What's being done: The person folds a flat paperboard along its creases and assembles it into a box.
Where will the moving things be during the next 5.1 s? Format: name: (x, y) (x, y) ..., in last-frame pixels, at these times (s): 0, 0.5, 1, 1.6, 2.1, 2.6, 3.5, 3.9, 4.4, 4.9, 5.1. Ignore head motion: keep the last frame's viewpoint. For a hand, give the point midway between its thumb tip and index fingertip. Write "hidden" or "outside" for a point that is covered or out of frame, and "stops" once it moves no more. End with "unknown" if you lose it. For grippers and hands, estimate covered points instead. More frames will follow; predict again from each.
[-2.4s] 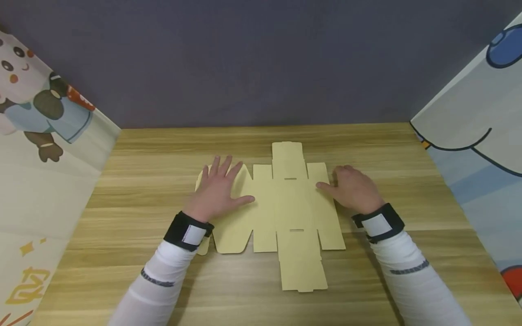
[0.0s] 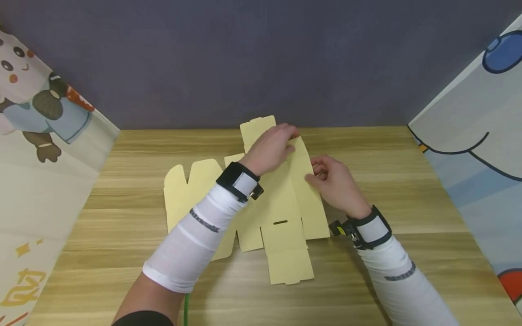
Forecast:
yellow paperboard box: (263, 199) (262, 198) (262, 196) (265, 197) (264, 195) (267, 193) (273, 189) (273, 191) (273, 193) stops
left hand: (299, 142) (298, 153) (303, 167) (288, 149) (244, 152) (248, 160) (253, 167) (255, 169) (254, 175) (256, 180) (259, 183)
right hand: (311, 170) (309, 172) (312, 171) (315, 171) (316, 169) (318, 167) (311, 147) (299, 141) (282, 153) (277, 164) (276, 167)

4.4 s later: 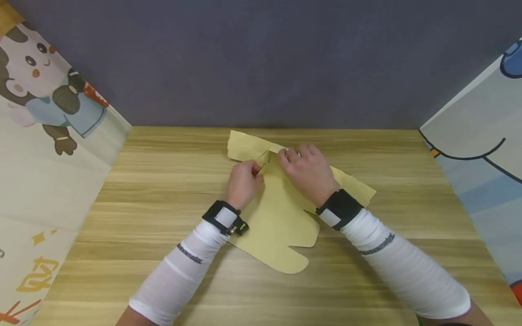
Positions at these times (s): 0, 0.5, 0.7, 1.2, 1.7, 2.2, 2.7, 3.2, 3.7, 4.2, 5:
left hand: (262, 174) (263, 179) (267, 182) (259, 179) (229, 147) (237, 157) (237, 162) (249, 167) (256, 172) (260, 178) (275, 179)
right hand: (291, 153) (286, 164) (285, 166) (285, 168) (286, 168) (287, 168) (289, 164) (291, 161) (290, 161) (288, 164) (297, 167)

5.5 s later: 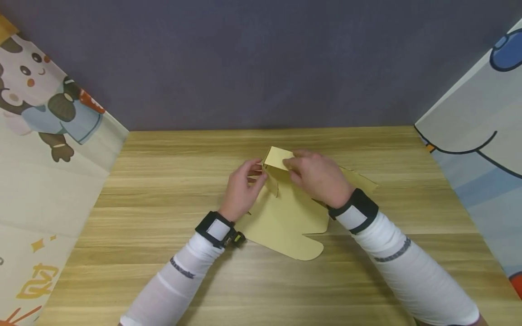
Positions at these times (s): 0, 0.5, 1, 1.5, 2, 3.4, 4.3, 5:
yellow paperboard box: (288, 190) (287, 191) (282, 193) (279, 194) (277, 195) (281, 190) (279, 183) (285, 165)
left hand: (267, 167) (269, 167) (269, 162) (264, 164) (258, 164) (250, 157) (254, 148) (247, 150)
right hand: (290, 168) (288, 169) (283, 172) (279, 173) (276, 175) (300, 155) (291, 148) (304, 135)

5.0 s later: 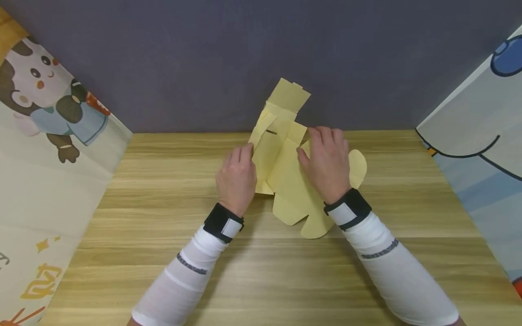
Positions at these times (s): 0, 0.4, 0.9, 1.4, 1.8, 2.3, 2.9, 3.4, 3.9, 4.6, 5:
yellow paperboard box: (288, 167) (291, 165) (293, 168) (292, 168) (294, 169) (295, 170) (294, 171) (295, 172) (295, 175) stops
right hand: (307, 137) (307, 134) (299, 141) (288, 155) (290, 151) (282, 131) (280, 145) (273, 154) (289, 129) (304, 106) (301, 113)

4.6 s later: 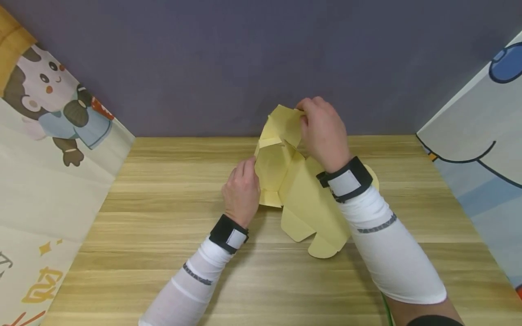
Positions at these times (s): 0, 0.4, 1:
right hand: (304, 111) (301, 117) (292, 146)

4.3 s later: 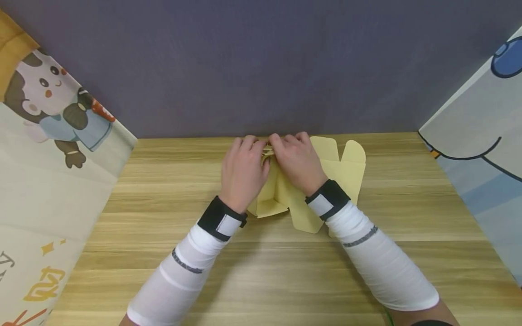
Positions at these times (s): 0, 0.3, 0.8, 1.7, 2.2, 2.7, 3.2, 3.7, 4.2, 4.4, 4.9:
yellow paperboard box: (294, 182) (291, 181) (286, 149) (280, 155) (278, 167) (277, 173) stops
left hand: (267, 151) (263, 153) (238, 148) (246, 170) (248, 183) (249, 191) (250, 191) (234, 153) (240, 152) stops
right hand: (279, 143) (279, 145) (289, 184) (302, 178) (306, 185) (306, 187) (306, 190) (306, 190) (312, 175) (323, 157) (324, 151)

